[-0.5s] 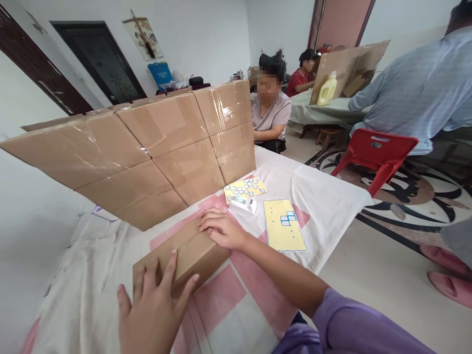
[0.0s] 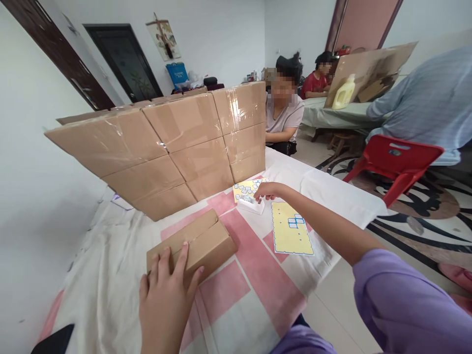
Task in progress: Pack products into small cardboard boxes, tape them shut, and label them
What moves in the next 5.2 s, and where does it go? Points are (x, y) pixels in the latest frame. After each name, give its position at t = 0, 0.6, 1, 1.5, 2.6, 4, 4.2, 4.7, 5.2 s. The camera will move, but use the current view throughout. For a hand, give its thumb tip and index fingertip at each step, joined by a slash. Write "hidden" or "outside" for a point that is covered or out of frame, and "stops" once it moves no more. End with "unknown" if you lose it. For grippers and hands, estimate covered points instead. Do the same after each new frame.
right hand: (253, 196)/(255, 197) (250, 199)/(252, 197) (256, 200)/(260, 198) (264, 203)/(266, 203) (262, 205)/(267, 209) (259, 205)/(265, 216) (258, 204)/(266, 216) (260, 205)/(266, 216) (260, 210)/(266, 216)

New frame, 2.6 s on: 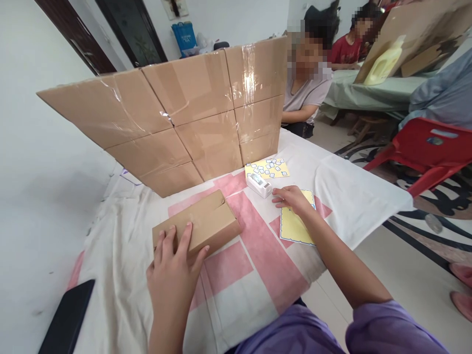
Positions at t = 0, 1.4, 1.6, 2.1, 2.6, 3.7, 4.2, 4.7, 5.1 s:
small cardboard box: (198, 229) (197, 226) (198, 225) (199, 226) (199, 225) (195, 229) (190, 242) (187, 241) (184, 243)
strip of clear tape: hidden hidden hidden hidden (270, 196) (206, 210) (189, 230) (192, 233) (189, 237)
left hand: (200, 243)/(188, 225) (203, 242)/(188, 224) (203, 241)/(188, 224) (202, 241)/(188, 224) (202, 241)/(188, 224) (200, 245)/(190, 226) (188, 263)/(177, 242) stops
right hand: (272, 190)/(278, 194) (268, 190)/(274, 201) (268, 189)/(275, 201) (269, 189)/(275, 201) (269, 195)/(275, 201) (202, 216)/(227, 195) (186, 228)/(183, 208) (193, 226)/(182, 215) (188, 232)/(176, 222)

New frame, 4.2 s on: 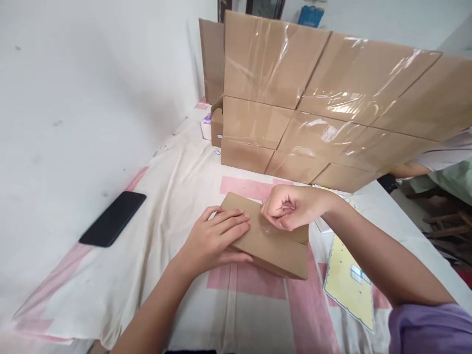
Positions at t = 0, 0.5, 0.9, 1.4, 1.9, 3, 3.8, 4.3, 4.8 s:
strip of clear tape: (267, 225) (258, 225) (254, 228) (258, 227) (265, 223) (262, 226) (272, 226) stops
left hand: (253, 258)/(251, 228) (254, 258)/(248, 228) (254, 257)/(249, 225) (252, 259)/(258, 234) (252, 257)/(256, 236) (252, 256)/(257, 235) (255, 257)/(273, 250) (250, 255)/(260, 251) (249, 254)/(261, 250)
right hand: (280, 227)/(295, 208) (276, 226)/(280, 211) (271, 229)/(273, 214) (269, 226)/(272, 213) (268, 213)/(278, 206) (279, 235)/(263, 220) (359, 205)/(352, 199) (329, 201)/(326, 198) (344, 198)/(345, 202)

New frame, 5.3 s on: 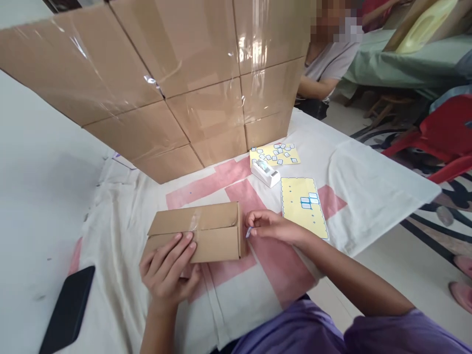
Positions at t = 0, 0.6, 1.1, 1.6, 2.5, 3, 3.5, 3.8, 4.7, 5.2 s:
small cardboard box: (195, 233) (197, 232) (197, 232) (198, 232) (194, 234) (192, 238) (235, 216) (349, 164) (313, 117) (313, 117)
strip of clear tape: (194, 221) (194, 221) (194, 221) (194, 221) (194, 221) (190, 226) (242, 202) (383, 145) hidden hidden
small blue-edged label sticker: (249, 232) (248, 231) (247, 232) (248, 231) (243, 238) hidden hidden hidden (323, 125) (323, 125)
left hand: (193, 259)/(196, 245) (194, 260)/(196, 246) (194, 259)/(196, 245) (194, 260)/(196, 246) (200, 264)/(193, 245) (233, 257)/(203, 259) (266, 252)/(256, 255) (355, 203)/(359, 177) (302, 126)/(299, 129) (110, 177)/(108, 177)
right hand: (249, 234)/(253, 230) (244, 233)/(250, 230) (242, 233)/(249, 230) (244, 231)/(250, 231) (242, 239)/(240, 222) (237, 253)/(237, 234) (283, 248)/(283, 220) (366, 204)/(373, 201) (331, 153)/(332, 152) (140, 190)/(131, 179)

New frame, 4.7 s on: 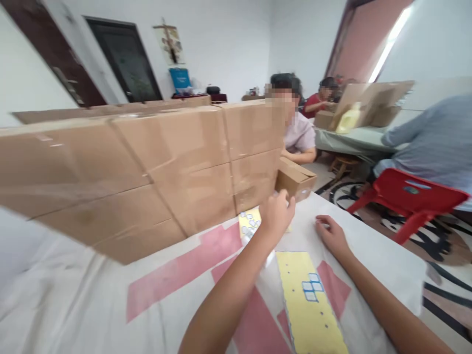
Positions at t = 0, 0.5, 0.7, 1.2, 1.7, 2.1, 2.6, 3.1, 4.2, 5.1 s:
small cardboard box: hidden (28, 235) (28, 235) (67, 213) outside hidden outside hidden outside outside
purple tissue pack: (76, 232) (76, 232) (76, 232) (71, 222) outside outside hidden hidden outside outside
left hand: (288, 203)/(285, 203) (43, 272)/(41, 270) unknown
right hand: (317, 222)/(316, 218) (83, 307)/(74, 287) (22, 266)/(24, 231) (54, 229)/(69, 213) outside outside outside unknown

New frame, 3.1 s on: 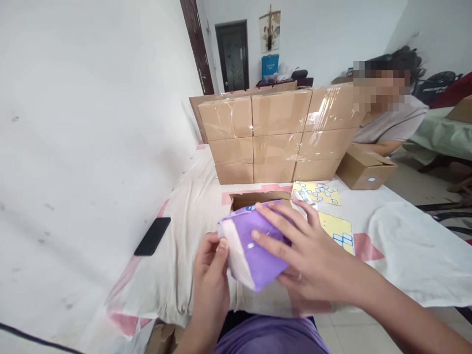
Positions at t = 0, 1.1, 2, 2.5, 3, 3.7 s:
small cardboard box: (258, 202) (257, 228) (258, 222) (251, 222) (252, 219) (249, 213)
purple tissue pack: (254, 246) (250, 211) (242, 225) (248, 215) (248, 211) (246, 203)
left hand: (228, 238)/(225, 245) (244, 238)/(252, 230) (247, 242)/(252, 232) (240, 238)/(245, 227) (239, 233)/(242, 224) (241, 232)/(243, 218)
right hand: (275, 269)/(251, 232) (254, 224)/(241, 208) (251, 223)/(255, 225) (263, 221)/(272, 227) (264, 222)/(273, 224) (261, 209)/(265, 216)

